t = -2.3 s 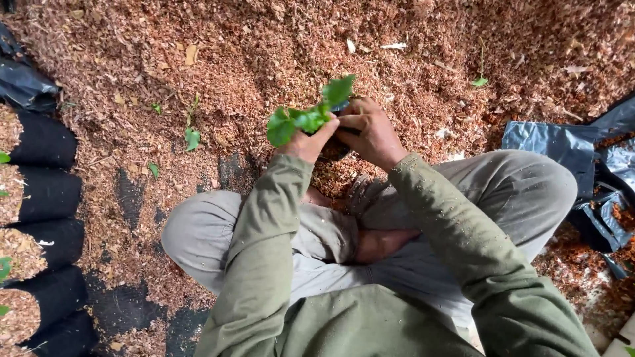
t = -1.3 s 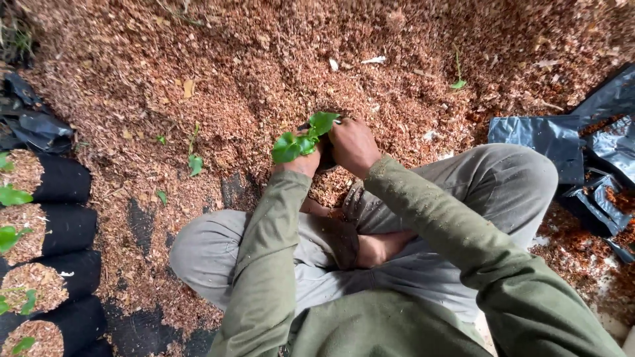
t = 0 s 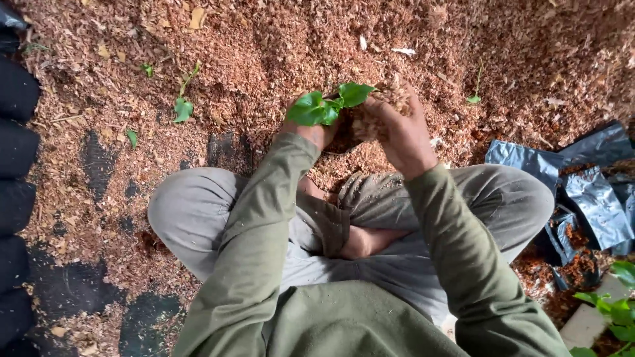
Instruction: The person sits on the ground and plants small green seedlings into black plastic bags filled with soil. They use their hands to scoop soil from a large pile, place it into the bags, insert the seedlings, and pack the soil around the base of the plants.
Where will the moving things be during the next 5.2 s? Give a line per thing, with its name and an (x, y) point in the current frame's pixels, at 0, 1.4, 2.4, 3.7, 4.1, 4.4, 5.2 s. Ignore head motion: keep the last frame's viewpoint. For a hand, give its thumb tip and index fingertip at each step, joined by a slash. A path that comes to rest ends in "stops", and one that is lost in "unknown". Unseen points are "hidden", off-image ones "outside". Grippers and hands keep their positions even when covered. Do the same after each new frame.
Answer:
green leafy seedling: (325, 106) (329, 112) (340, 136) (338, 124) stops
black plastic planting bag: (339, 132) (342, 137) (328, 115) (338, 102) (336, 109) (337, 107) (349, 111)
left hand: (297, 93)/(309, 95) (338, 121)/(325, 117) (348, 126)/(331, 121) (353, 118)/(343, 103) (342, 111)/(327, 97) (330, 117)/(326, 110) (332, 109)/(327, 111)
right hand: (373, 104)/(381, 90) (363, 118)/(379, 110) (345, 94)/(333, 89) (362, 86)/(355, 61) (348, 111)/(330, 81) (353, 99)/(335, 87) (361, 106)/(366, 91)

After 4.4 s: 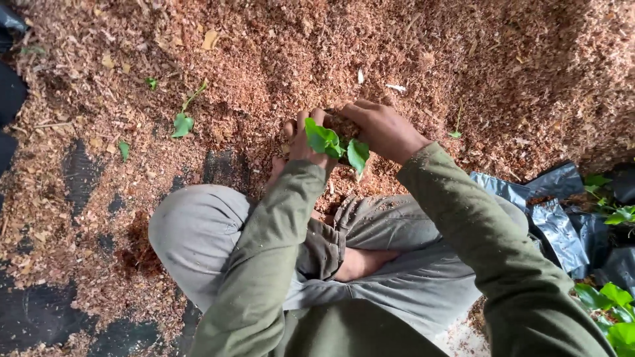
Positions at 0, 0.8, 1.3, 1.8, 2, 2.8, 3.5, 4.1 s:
green leafy seedling: (335, 147) (330, 150) (327, 145) (325, 143) (328, 139) (330, 126) (338, 116) (337, 132)
left hand: (330, 142)/(327, 134) (330, 134)/(325, 136) (321, 139)/(319, 126) (318, 130)/(319, 130) (322, 119)/(318, 121) (323, 140)/(324, 133) (318, 138)/(312, 119) (339, 146)/(345, 119)
right hand: (358, 127)/(342, 114) (356, 133)/(361, 120) (346, 122)/(363, 111) (353, 129)/(361, 126) (361, 154)/(366, 131) (346, 154)/(356, 139) (372, 134)/(367, 128) (355, 139)/(349, 131)

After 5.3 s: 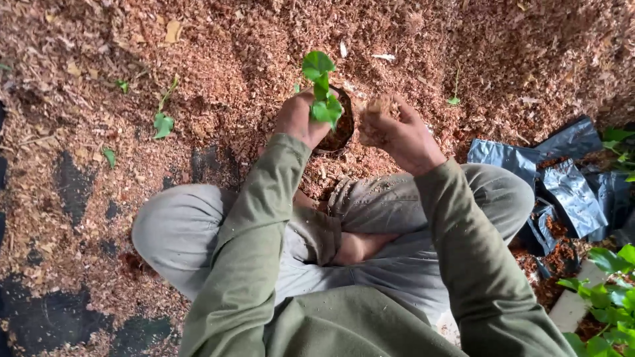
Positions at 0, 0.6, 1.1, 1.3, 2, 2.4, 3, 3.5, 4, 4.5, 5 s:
green leafy seedling: (321, 91) (325, 92) (340, 105) (340, 101) (319, 108) (316, 113) (319, 107) (326, 118) (326, 118) (323, 117) (327, 110)
black plastic planting bag: (332, 124) (327, 131) (326, 123) (330, 120) (339, 116) (330, 114) (329, 125) (310, 132) (309, 123) (320, 132) (330, 132)
left hand: (319, 97)/(327, 85) (322, 116)/(315, 99) (315, 150)/(302, 133) (337, 140)/(306, 104) (330, 112)/(322, 112) (328, 115)/(315, 99) (329, 118)/(313, 109) (285, 122)/(292, 118) (298, 124)/(292, 108) (300, 117)/(293, 106) (295, 127)/(295, 138)
right hand: (365, 117)/(370, 105) (363, 108)/(374, 89) (362, 123)/(360, 124) (356, 131)/(355, 133) (385, 62)/(374, 42) (353, 71)/(350, 49) (330, 79)/(313, 76) (327, 95)/(312, 85) (322, 87)/(323, 80) (343, 111)/(351, 97) (353, 121)/(356, 111)

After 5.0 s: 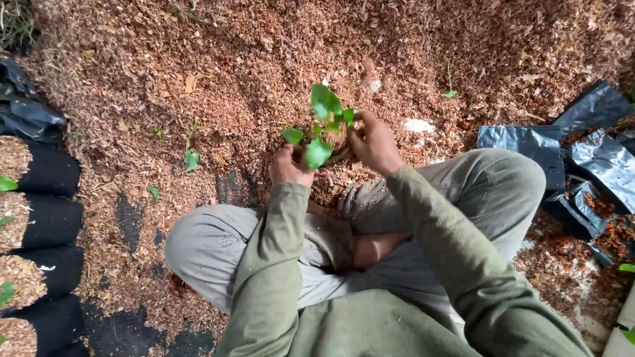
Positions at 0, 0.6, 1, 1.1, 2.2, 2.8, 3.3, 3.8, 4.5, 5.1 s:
green leafy seedling: (321, 126) (315, 126) (324, 118) (326, 115) (323, 119) (323, 119) (323, 119) (336, 130) (327, 131) (327, 127)
black plastic planting bag: (325, 146) (329, 144) (321, 150) (321, 148) (312, 155) (322, 145) (320, 147) (332, 140) (326, 145) (327, 147)
left hand: (296, 147)/(298, 157) (326, 158)/(315, 160) (313, 141)/(309, 126) (316, 142)/(310, 126) (299, 160)/(307, 164) (315, 167)/(314, 158) (294, 143)/(287, 139) (314, 117)/(321, 115) (326, 114)/(329, 114) (296, 139)/(289, 136)
right hand: (349, 131)/(351, 121) (356, 163)/(365, 121) (360, 168)/(358, 150) (355, 171)/(352, 151) (334, 171)/(321, 163) (348, 167)/(327, 160) (372, 136)/(351, 131) (332, 94)/(327, 97) (342, 124)/(340, 119) (348, 135)/(351, 126)

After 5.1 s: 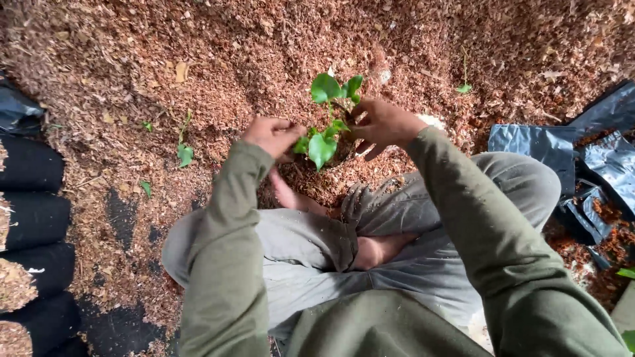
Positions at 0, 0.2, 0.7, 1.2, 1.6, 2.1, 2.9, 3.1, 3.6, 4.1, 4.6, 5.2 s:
green leafy seedling: (327, 121) (329, 127) (324, 119) (310, 114) (316, 100) (320, 94) (309, 113) (315, 115) (305, 120) stops
black plastic planting bag: (326, 142) (325, 147) (321, 144) (328, 139) (328, 140) (329, 134) (311, 132) (318, 134) (310, 147) (310, 147) (300, 150) (316, 148)
left hand: (294, 133)/(288, 128) (304, 138)/(292, 136) (301, 143)/(295, 141) (304, 148)/(289, 120) (326, 123)/(316, 105) (325, 124)/(316, 108) (242, 122)/(258, 105) (268, 105)/(294, 100) (257, 86)/(299, 86) (269, 132)/(257, 111) (261, 145)/(258, 130) (336, 163)/(323, 153)
right hand: (349, 130)/(352, 120) (347, 130)/(349, 123) (349, 127)/(349, 123) (350, 115)/(346, 106) (344, 188)/(363, 126) (362, 142)/(361, 133) (347, 36)/(319, 39) (364, 81)/(353, 88) (359, 113)/(348, 117) (371, 105)/(352, 113) (318, 181)/(303, 177) (346, 121)/(326, 117)

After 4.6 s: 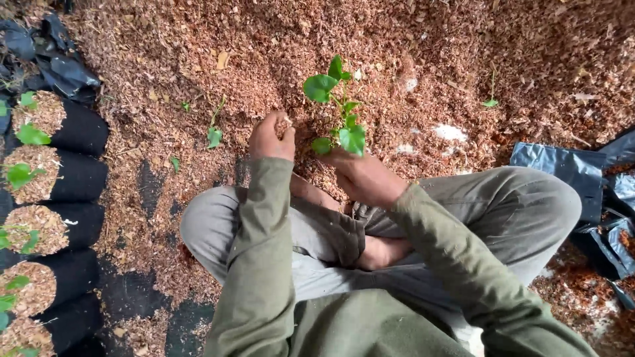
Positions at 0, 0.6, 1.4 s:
green leafy seedling: (336, 109) (336, 109) (326, 118)
black plastic planting bag: (327, 135) (342, 136) (338, 143)
left hand: (292, 132)/(290, 118) (361, 156)/(349, 146) (315, 97)/(314, 97)
right hand: (341, 170)/(327, 164) (374, 115)/(356, 109) (357, 140)/(351, 133)

